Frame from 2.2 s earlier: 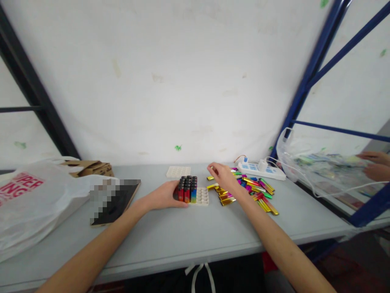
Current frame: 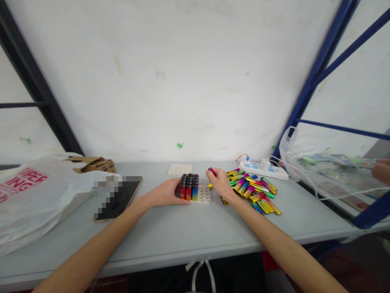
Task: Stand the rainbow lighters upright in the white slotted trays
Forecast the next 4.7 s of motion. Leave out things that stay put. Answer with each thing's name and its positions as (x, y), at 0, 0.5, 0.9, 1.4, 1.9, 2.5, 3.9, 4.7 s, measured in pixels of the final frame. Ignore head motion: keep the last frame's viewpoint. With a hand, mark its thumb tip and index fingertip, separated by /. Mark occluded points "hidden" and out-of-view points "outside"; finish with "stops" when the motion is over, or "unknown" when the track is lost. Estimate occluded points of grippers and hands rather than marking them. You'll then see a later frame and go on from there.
magenta and gold lighter: (213, 173) (203, 180) stops
green and gold lighter: (215, 175) (215, 175) (215, 175) (215, 175) (214, 168) (213, 170) (214, 172) (205, 182)
right hand: (206, 170)/(212, 179) (199, 175)/(204, 181) (200, 180)/(205, 184) (215, 170)/(210, 169) (214, 172)/(213, 169) (211, 163)/(209, 172) (212, 164)/(213, 178) (202, 174)/(203, 175)

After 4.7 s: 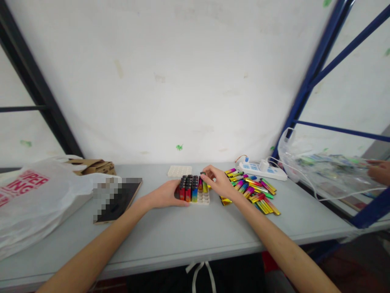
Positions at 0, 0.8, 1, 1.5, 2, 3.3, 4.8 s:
silver and gold lighter: (213, 186) (213, 186) (213, 186) (213, 173) (213, 174) (211, 179) (201, 188)
blue and gold lighter: hidden hidden (217, 176) hidden hidden hidden (214, 165)
right hand: (202, 176)/(203, 176) (206, 172)/(205, 173) (211, 180)/(210, 178) (210, 175)/(210, 174) (209, 168)/(211, 176) (205, 173)/(207, 178) (212, 166)/(212, 166)

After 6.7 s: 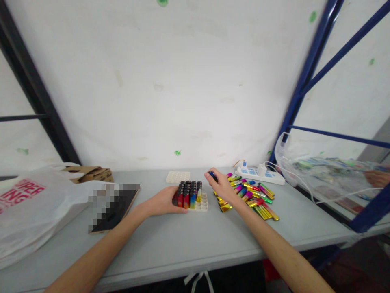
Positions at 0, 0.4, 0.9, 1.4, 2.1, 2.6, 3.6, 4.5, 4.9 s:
blue and gold lighter: (213, 176) (214, 179) (212, 177) (204, 192) (200, 198) stops
green and gold lighter: hidden hidden hidden hidden hidden (225, 180) (216, 177) (217, 178) (214, 177)
right hand: (206, 175)/(210, 182) (207, 177)/(215, 185) (205, 177)/(204, 180) (201, 186)/(201, 186) (200, 197)/(198, 194) (218, 183)/(216, 183) (213, 175)/(212, 176) (210, 176)/(215, 185) (208, 175)/(208, 182)

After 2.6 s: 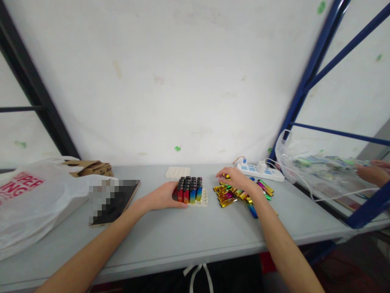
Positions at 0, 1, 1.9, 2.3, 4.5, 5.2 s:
green and gold lighter: (225, 176) (215, 172) (217, 174) (214, 173) (199, 196) (199, 196)
magenta and gold lighter: hidden hidden (228, 172) (228, 172) (226, 175) (214, 172)
right hand: (218, 179)/(216, 179) (213, 170)/(212, 172) (210, 172)/(215, 181) (208, 171)/(208, 177) (221, 176)/(224, 173) (212, 170)/(212, 164)

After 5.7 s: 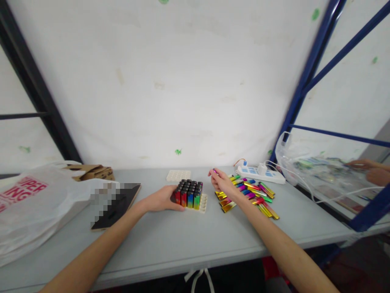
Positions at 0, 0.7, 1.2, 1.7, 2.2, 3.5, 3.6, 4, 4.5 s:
magenta and gold lighter: (215, 173) (213, 178) (205, 185) (207, 188) stops
right hand: (210, 171)/(210, 177) (210, 169)/(213, 184) (203, 180)/(204, 181) (205, 185)/(207, 184) (217, 176)/(213, 174) (216, 170)/(215, 171) (215, 169)/(217, 174) (217, 164)/(214, 178) (216, 171)/(219, 182)

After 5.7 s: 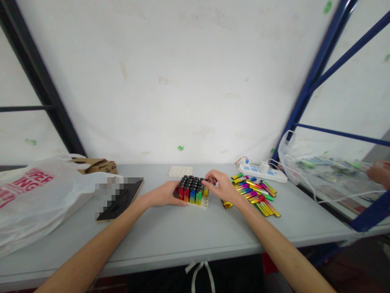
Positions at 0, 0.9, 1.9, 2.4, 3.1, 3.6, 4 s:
silver and gold lighter: (207, 188) (213, 199) (220, 194) (208, 191) stops
right hand: (204, 181)/(206, 183) (207, 179)/(210, 181) (224, 195)/(220, 190) (212, 190)/(207, 184) (207, 183)/(214, 185) (212, 178)/(215, 183) (228, 183)/(225, 181)

